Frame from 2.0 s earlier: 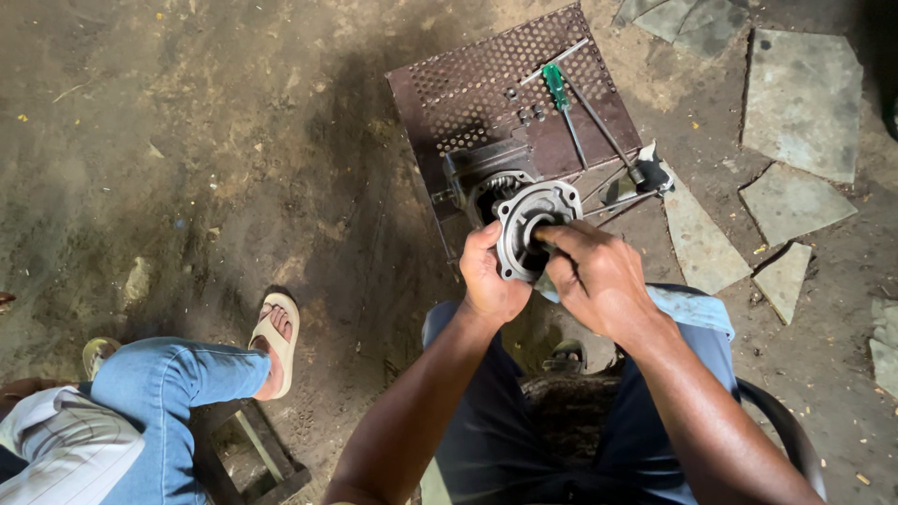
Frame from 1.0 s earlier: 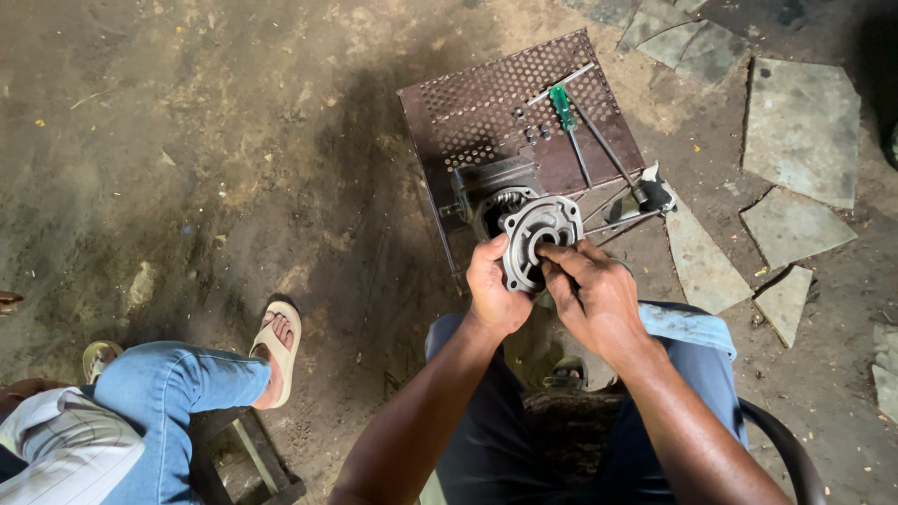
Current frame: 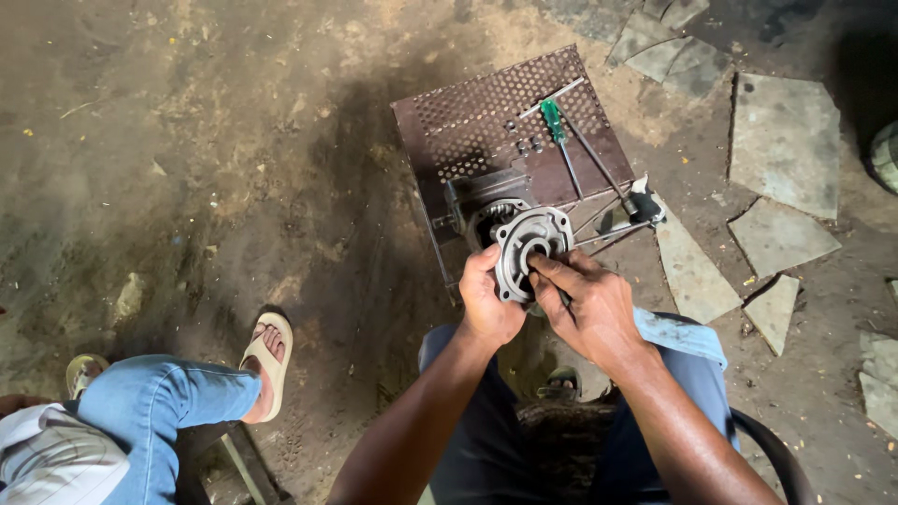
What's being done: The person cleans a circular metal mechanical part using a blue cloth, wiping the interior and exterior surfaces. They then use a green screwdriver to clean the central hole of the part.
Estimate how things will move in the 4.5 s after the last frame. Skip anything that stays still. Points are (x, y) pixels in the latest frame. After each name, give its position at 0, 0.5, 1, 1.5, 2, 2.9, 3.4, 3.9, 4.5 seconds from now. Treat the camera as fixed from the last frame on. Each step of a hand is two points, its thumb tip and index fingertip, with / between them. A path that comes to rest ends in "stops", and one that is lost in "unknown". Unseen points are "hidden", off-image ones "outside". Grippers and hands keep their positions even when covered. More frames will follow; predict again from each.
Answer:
right hand: (539, 280)/(535, 256) (539, 280)/(537, 255) (546, 274)/(545, 255) (547, 262)/(570, 245) (545, 272)/(566, 237) (543, 265)/(552, 254) (545, 265)/(557, 251) (541, 264)/(557, 267) (544, 279)/(543, 258)

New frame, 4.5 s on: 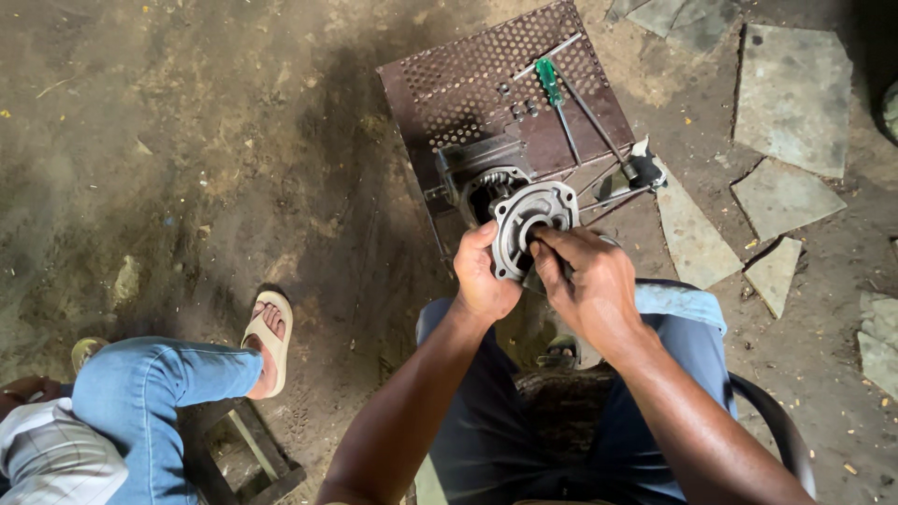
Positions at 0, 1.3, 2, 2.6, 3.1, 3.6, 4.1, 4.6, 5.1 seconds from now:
circular metal cover: (533, 230) (560, 234) (579, 214) (569, 224) (559, 231) (550, 247) (553, 234) (549, 230) (549, 238)
blue cloth: (673, 302) (686, 300) (706, 301) (713, 311) (591, 286) (587, 288) (591, 280) (594, 281) (601, 280)
left hand: (487, 223)/(526, 208) (565, 247)/(544, 207) (573, 231)/(557, 197) (554, 228)/(549, 205) (537, 239)/(538, 224) (504, 226)/(504, 217) (513, 212)/(503, 196) (527, 219)/(519, 213) (533, 229)/(530, 223)
right hand: (538, 250)/(537, 228) (569, 234)/(563, 173) (577, 192)/(544, 183) (562, 219)/(532, 211) (553, 233)/(530, 230) (570, 223)/(545, 225) (570, 236)/(576, 234) (587, 258)/(561, 229) (599, 194)/(531, 206)

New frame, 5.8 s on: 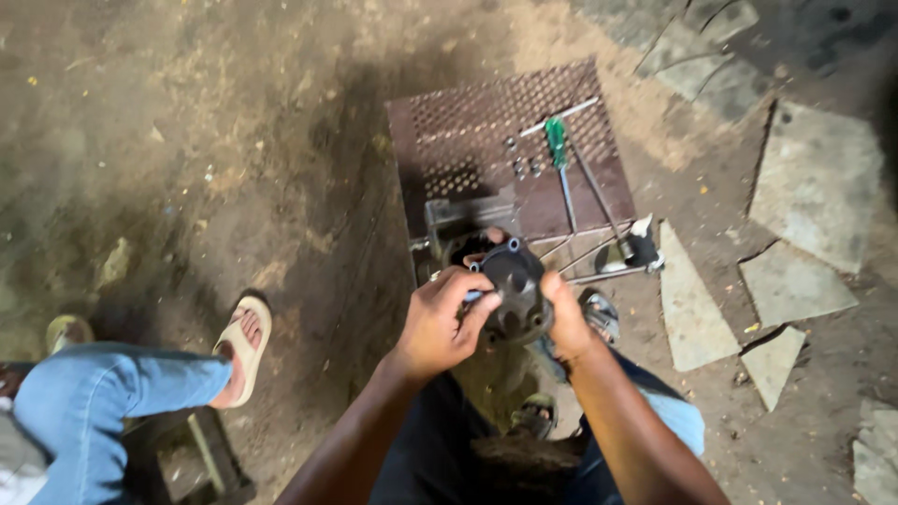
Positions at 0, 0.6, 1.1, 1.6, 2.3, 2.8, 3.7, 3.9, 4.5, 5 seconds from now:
circular metal cover: (511, 290) (497, 290) (491, 291) (490, 279) (499, 286) (504, 292) (499, 300) (497, 304) (472, 272) (461, 239)
blue cloth: (556, 362) (538, 343) (545, 360) (529, 336) (538, 336) (545, 350) (543, 352) (549, 353) (554, 315) (690, 315)
left hand: (496, 294)/(489, 280) (469, 284)/(465, 280) (462, 282)/(458, 279) (468, 281)/(463, 278) (470, 284)/(466, 282) (481, 295)/(477, 287) (512, 370)/(479, 239) (516, 359)/(476, 241) (503, 315)/(435, 209) (491, 270)/(445, 195)
right hand: (556, 275)/(503, 252) (517, 307)/(495, 262) (518, 331)/(493, 245) (525, 287)/(482, 273) (531, 283)/(495, 264) (545, 247)/(503, 268) (546, 265)/(483, 275) (543, 266)/(484, 281) (529, 325)/(511, 281) (703, 317)/(700, 311)

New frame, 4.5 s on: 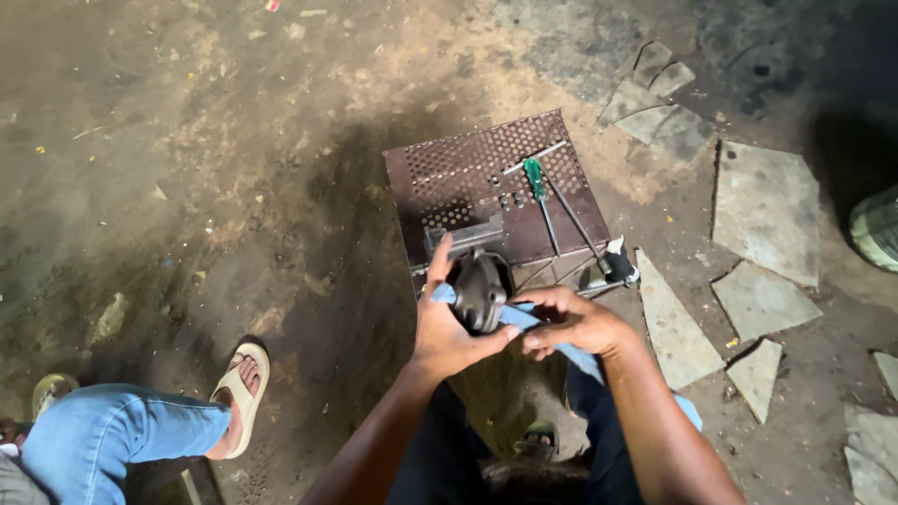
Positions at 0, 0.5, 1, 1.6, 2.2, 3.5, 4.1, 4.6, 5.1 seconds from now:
circular metal cover: (480, 290) (467, 264) (488, 291) (506, 298) (517, 317) (485, 233) (437, 281) (436, 273) (433, 291)
blue cloth: (554, 337) (678, 329) (741, 357) (571, 351) (570, 306) (522, 304) hidden hidden (485, 380)
left hand: (510, 330)/(445, 236) (496, 289)/(450, 227) (441, 260)/(507, 257) (465, 264)/(534, 262) (490, 292)/(539, 280) (438, 218)/(504, 190) (389, 256)/(443, 240) (393, 256)/(444, 238) (394, 275)/(449, 246)
right hand: (533, 347)/(512, 307) (690, 331)/(686, 327) (809, 318)/(800, 327) (586, 318)/(615, 297) (547, 303)/(553, 285) (546, 290)/(543, 294) (494, 329)/(498, 323) (491, 329)/(496, 323) (510, 355)/(513, 347)

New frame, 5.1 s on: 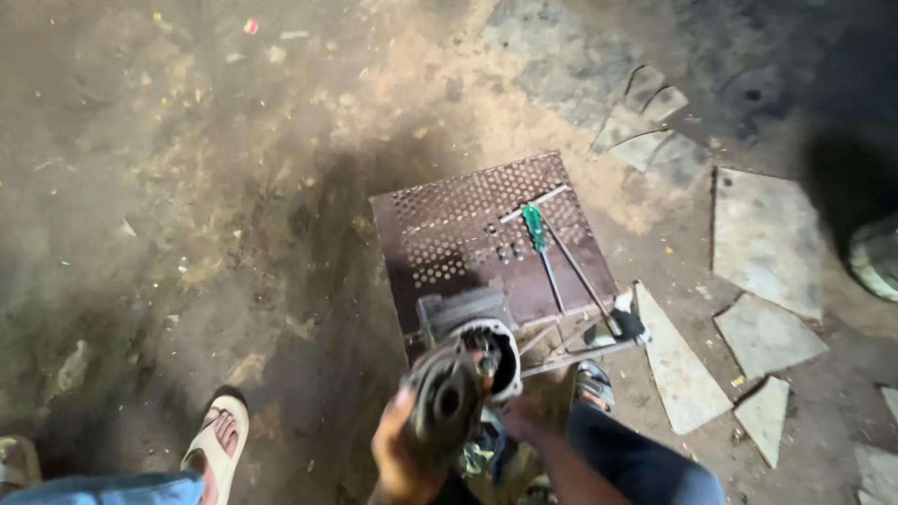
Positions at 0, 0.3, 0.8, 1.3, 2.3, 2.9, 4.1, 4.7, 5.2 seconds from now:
circular metal cover: (442, 403) (477, 390) (487, 413) (501, 424) (525, 439) (520, 436) (504, 430) (499, 434) (515, 438)
blue cloth: (484, 438) (544, 460) (687, 489) (636, 489) (570, 454) (523, 495) outside (814, 432) outside
left hand: (402, 389)/(456, 348) (442, 365)/(492, 345) (452, 386)/(505, 369) (455, 392)/(523, 376) (493, 405)/(541, 385) (508, 438)/(534, 372) (456, 398)/(515, 373) (444, 406)/(513, 375) (465, 410)/(534, 379)
right hand: (509, 412)/(512, 402) (585, 435)/(580, 415) (769, 444)/(767, 439) (716, 471)/(730, 465) (567, 437)/(572, 420) (561, 413)/(561, 400) (613, 472)/(609, 475) outside outside/(842, 471)

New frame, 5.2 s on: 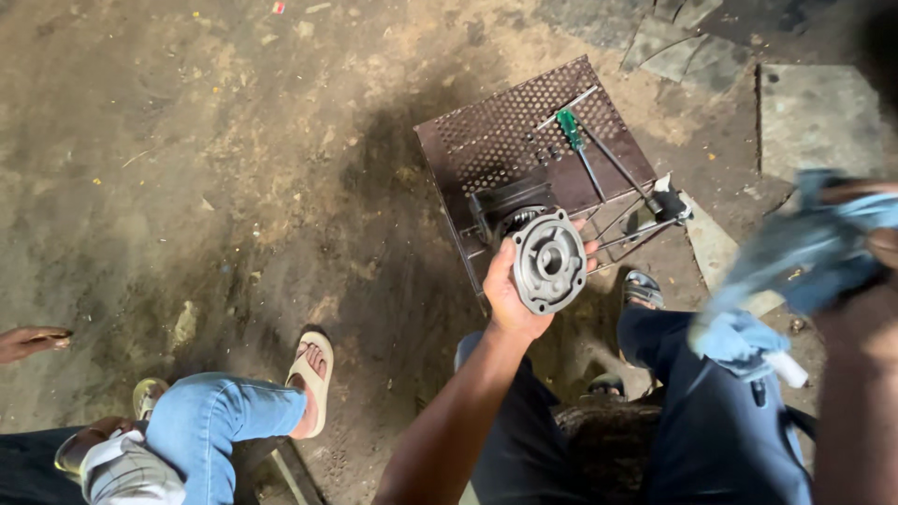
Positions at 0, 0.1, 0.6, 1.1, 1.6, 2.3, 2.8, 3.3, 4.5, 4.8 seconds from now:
circular metal cover: (549, 261) (554, 266) (580, 286) (580, 287) (569, 278) (564, 275) (543, 262) (548, 258) (555, 270) (558, 275)
blue cloth: (779, 274) (741, 289) (723, 335) (718, 341) (715, 343) (706, 338) (608, 306) (673, 325) (609, 301) (696, 340)
left hand: (504, 240)/(560, 214) (509, 243)/(566, 217) (546, 255)/(578, 251) (547, 256)/(582, 247) (538, 257)/(577, 231) (538, 254)/(572, 229) (502, 242)/(550, 219) (524, 245)/(556, 217) (526, 249)/(558, 225) (532, 252)/(556, 228)
right hand: (877, 239)/(827, 232) (814, 243)/(770, 228) (586, 295)/(583, 272) (591, 262)/(599, 250) (604, 265)/(610, 262) (591, 256)/(608, 254) (602, 269)/(597, 265) (545, 269)/(553, 248) (600, 239)/(592, 231) (578, 242)/(574, 224)

